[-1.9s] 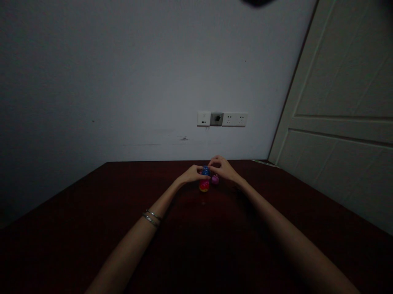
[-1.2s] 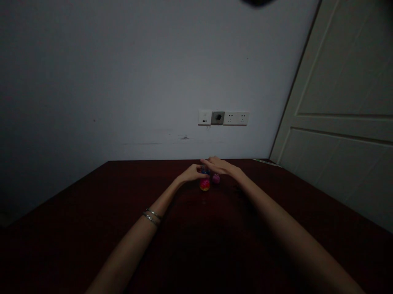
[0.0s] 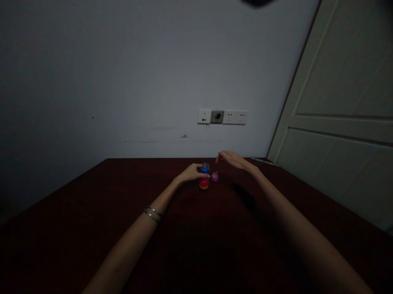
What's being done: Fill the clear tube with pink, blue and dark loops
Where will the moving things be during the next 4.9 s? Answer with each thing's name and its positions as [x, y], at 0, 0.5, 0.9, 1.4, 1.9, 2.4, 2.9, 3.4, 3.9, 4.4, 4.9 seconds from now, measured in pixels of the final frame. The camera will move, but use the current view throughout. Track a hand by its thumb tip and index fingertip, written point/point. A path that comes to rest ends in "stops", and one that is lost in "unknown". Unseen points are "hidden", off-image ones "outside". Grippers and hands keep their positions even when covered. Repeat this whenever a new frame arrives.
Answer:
bunch of dark loops: hidden hidden hidden hidden [246, 195] [230, 182] [204, 159] [206, 163] [205, 165] stops
left hand: [210, 177]/[207, 174] [210, 163]/[206, 151] [253, 211]/[245, 202] [252, 208]/[250, 208] [248, 205]/[247, 202] [227, 184]/[227, 181] [203, 162]/[203, 161] [206, 164]/[206, 163] [205, 162]/[205, 162] [203, 161]/[204, 161] [188, 171]/[189, 172]
right hand: [220, 154]/[216, 164] [245, 174]/[241, 179] [249, 178]/[244, 182] [248, 179]/[244, 183] [247, 179]/[243, 183] [247, 179]/[243, 184] [246, 179]/[243, 184] [246, 179]/[242, 184] [246, 179]/[243, 184] [245, 179]/[242, 184] [243, 194]/[240, 192]

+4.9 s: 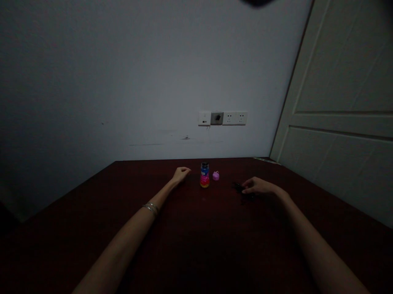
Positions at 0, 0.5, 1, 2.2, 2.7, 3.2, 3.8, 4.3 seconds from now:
clear tube with colorful label: [204, 175] [204, 175] [204, 175] [205, 174] [222, 173] stops
bunch of blue loops: [205, 171] [205, 171] [205, 171] [206, 170] [223, 169] [224, 170] [223, 170] hidden
bunch of dark loops: [205, 166] [205, 166] [205, 166] [206, 166] [223, 165] [224, 166] hidden hidden
bunch of dark loops: hidden [238, 188] [237, 187] [235, 177] [237, 175] [237, 167] [224, 163] [222, 167]
left hand: [190, 171]/[191, 172] [187, 173]/[189, 175] [187, 173]/[189, 176] [210, 176]/[209, 168] [228, 173]/[226, 168] stops
right hand: [243, 192]/[241, 191] [242, 190]/[242, 190] [240, 188]/[240, 189] [238, 177]/[237, 177] [239, 173]/[238, 173] [238, 165]/[238, 165] [225, 163]/[224, 164] [217, 158]/[223, 167]

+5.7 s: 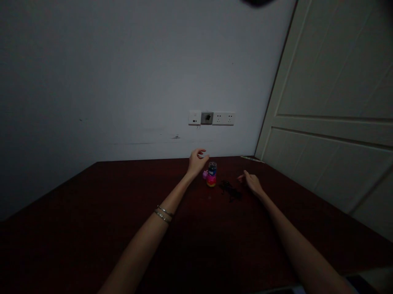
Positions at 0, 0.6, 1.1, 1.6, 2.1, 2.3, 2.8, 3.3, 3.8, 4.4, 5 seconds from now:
bunch of dark loops: hidden hidden [237, 194] [232, 166] [215, 162] [214, 164] hidden hidden hidden hidden hidden
bunch of dark loops: hidden hidden hidden hidden hidden hidden hidden [231, 192] [230, 190] [218, 158] [213, 162]
left hand: [209, 156]/[206, 152] [238, 198]/[235, 192] [237, 196]/[237, 195] [230, 168]/[231, 168] [216, 161]/[216, 160] [216, 161]/[216, 161] [197, 159]/[199, 163] [186, 168]/[188, 173] stops
right hand: [244, 170]/[238, 178] [244, 172]/[238, 182] [245, 172]/[239, 181] [245, 172]/[239, 182] [244, 172]/[240, 182] [244, 172]/[239, 182] [237, 183]/[235, 182] [235, 197]/[233, 194] [233, 191]/[231, 192] [220, 161]/[219, 161] [214, 161]/[213, 162]

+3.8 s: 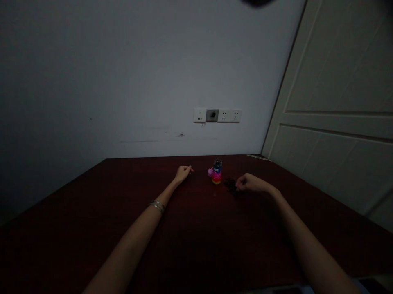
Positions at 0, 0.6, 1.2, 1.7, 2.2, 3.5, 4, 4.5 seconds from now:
bunch of dark loops: [235, 188] [223, 155] [219, 159] [219, 160] [217, 161] [217, 161] hidden hidden
right hand: [239, 189]/[237, 190] [225, 158]/[224, 158] [219, 158]/[219, 160] [216, 152]/[218, 162] [214, 155]/[220, 163] [220, 157]/[216, 159] [229, 166]/[226, 166] [230, 190]/[226, 184]

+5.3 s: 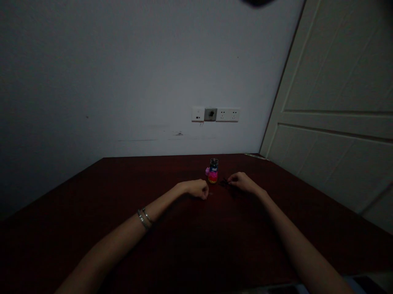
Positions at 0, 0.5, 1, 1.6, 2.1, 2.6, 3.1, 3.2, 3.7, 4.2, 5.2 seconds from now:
bunch of dark loops: [208, 194] [216, 160] [215, 160] hidden hidden hidden hidden hidden hidden hidden hidden
bunch of dark loops: [226, 181] [226, 181] [227, 180] [226, 165] [212, 156] [214, 162] [213, 164] [213, 165] [214, 163] hidden hidden
left hand: [204, 200]/[205, 200] [215, 158]/[215, 160] [214, 158]/[214, 160] [194, 165]/[195, 168] [215, 170]/[207, 159] [218, 174]/[214, 171] [217, 174]/[214, 172] [217, 174]/[215, 172] [218, 174]/[215, 171] [218, 174]/[215, 170] [190, 153]/[195, 158]
right hand: [230, 183]/[228, 184] [231, 183]/[228, 182] [230, 180]/[228, 181] [227, 164]/[226, 164] [213, 156]/[212, 156] [215, 159]/[215, 162] [208, 155]/[212, 163] [207, 155]/[212, 165] [211, 151]/[213, 163] [222, 149]/[220, 158] [223, 183]/[222, 183]

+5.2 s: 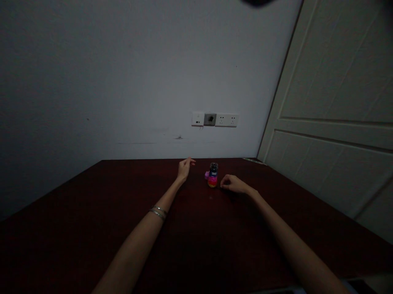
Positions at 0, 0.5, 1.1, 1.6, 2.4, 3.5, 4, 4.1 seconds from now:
bunch of dark loops: hidden hidden hidden hidden [230, 192] [219, 161] [216, 163] [216, 163]
left hand: [190, 157]/[195, 162] [189, 157]/[194, 163] [192, 157]/[195, 166] [233, 188]/[226, 189] [228, 196]/[227, 193] [217, 161]/[217, 162] [215, 162]/[214, 163] [214, 163]/[214, 164]
right hand: [222, 187]/[221, 187] [219, 188]/[219, 186] [224, 187]/[225, 188] [232, 186]/[230, 188] [233, 188]/[231, 191] stops

